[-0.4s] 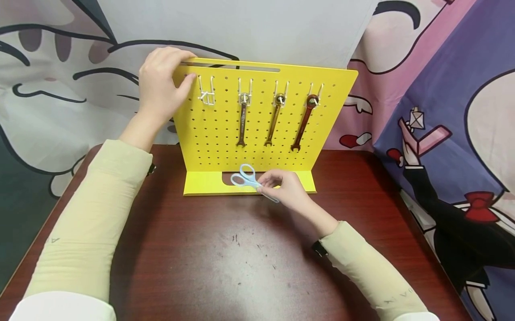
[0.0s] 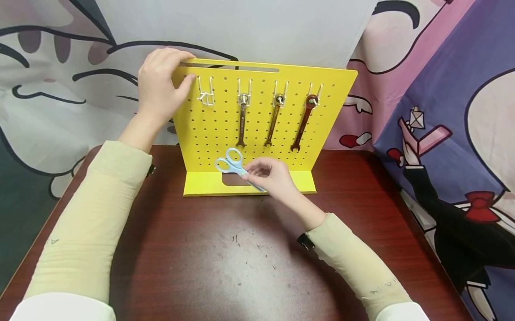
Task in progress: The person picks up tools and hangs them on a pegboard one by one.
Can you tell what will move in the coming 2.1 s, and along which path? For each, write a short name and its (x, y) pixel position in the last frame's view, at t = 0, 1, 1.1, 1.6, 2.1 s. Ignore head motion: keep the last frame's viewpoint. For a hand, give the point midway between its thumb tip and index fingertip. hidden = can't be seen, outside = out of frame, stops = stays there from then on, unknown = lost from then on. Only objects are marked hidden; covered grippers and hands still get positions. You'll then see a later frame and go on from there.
light blue scissors: (239, 169) (213, 116) (214, 115) (219, 113) (212, 114)
right hand: (243, 174) (216, 124) (217, 122) (219, 120) (211, 122)

